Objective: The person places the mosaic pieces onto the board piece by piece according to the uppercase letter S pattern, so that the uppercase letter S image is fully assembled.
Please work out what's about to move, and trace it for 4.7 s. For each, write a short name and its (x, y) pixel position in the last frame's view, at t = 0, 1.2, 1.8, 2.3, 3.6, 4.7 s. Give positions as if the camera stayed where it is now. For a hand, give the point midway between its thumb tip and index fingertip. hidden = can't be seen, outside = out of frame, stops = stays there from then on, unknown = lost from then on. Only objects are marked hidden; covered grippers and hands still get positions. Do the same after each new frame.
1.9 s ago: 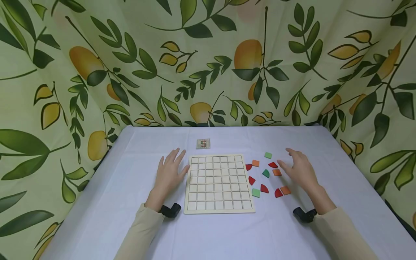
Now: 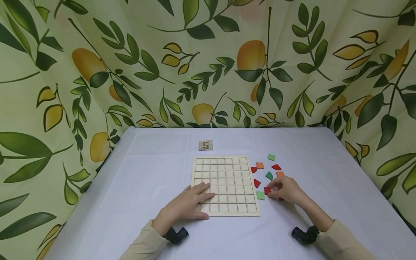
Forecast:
red quarter-circle tile: (267, 191) (254, 176) (247, 173) (240, 168) (232, 166) (231, 167)
right hand: (271, 194) (258, 179) (251, 175) (243, 170) (234, 168) (234, 169)

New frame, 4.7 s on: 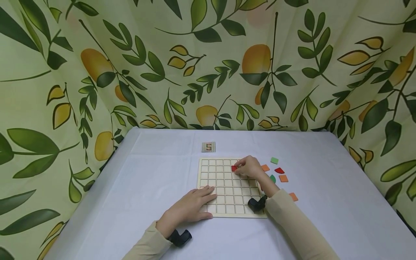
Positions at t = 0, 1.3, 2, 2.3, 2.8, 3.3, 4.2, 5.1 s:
orange square tile: (265, 168) hidden (265, 167) (265, 168) (265, 168) (265, 166) (255, 167) (243, 166)
right hand: (237, 171) (262, 166) (270, 168) (270, 169) (270, 169) (270, 168) (260, 169) (247, 167)

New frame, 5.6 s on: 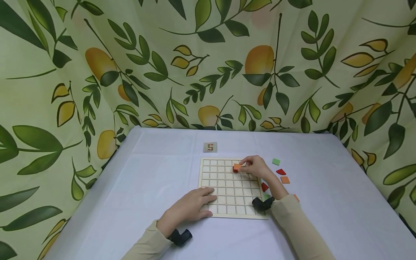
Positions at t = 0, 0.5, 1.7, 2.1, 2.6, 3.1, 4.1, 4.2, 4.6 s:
orange square tile: (237, 167) (233, 168) (229, 169) stops
right hand: (242, 169) (237, 170) (233, 171) (233, 170) (239, 172) (247, 175) (265, 185) (266, 187) (268, 189)

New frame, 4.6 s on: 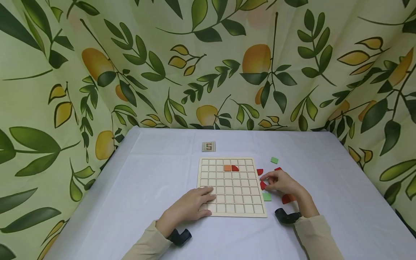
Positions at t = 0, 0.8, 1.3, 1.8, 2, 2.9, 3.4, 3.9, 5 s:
red quarter-circle tile: (263, 186) (263, 186) (261, 182) (255, 178) (252, 176) (239, 170) (232, 169) (227, 167) (220, 168)
right hand: (266, 188) (267, 188) (265, 185) (259, 181) (256, 179) (243, 172) (236, 170) (231, 169) (223, 169)

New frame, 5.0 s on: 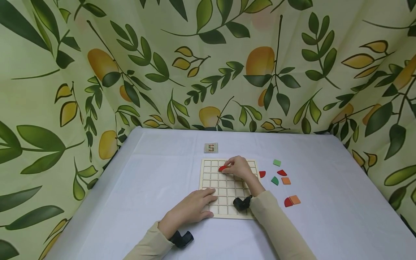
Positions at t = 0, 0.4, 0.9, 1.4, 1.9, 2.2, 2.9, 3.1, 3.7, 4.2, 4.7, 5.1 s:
right hand: (226, 170) (225, 170) (226, 171) (226, 171) (229, 172) (231, 172) (241, 175) (244, 178) (251, 186) (257, 192) (266, 196) (269, 198)

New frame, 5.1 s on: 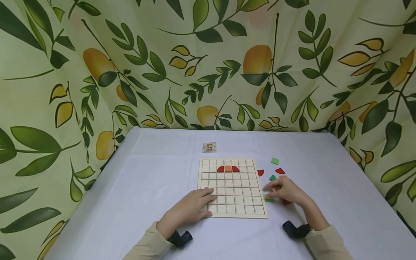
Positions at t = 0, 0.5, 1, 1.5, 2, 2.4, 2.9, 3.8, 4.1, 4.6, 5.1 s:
light green square tile: (268, 199) (268, 197) (268, 197) (267, 195) (263, 191) (257, 188) (249, 186) (240, 182) (236, 179) (229, 176) (225, 175)
right hand: (267, 197) (270, 200) (272, 201) (271, 199) (267, 194) (260, 192) (252, 190) (243, 184) (239, 181) (233, 178) (229, 177)

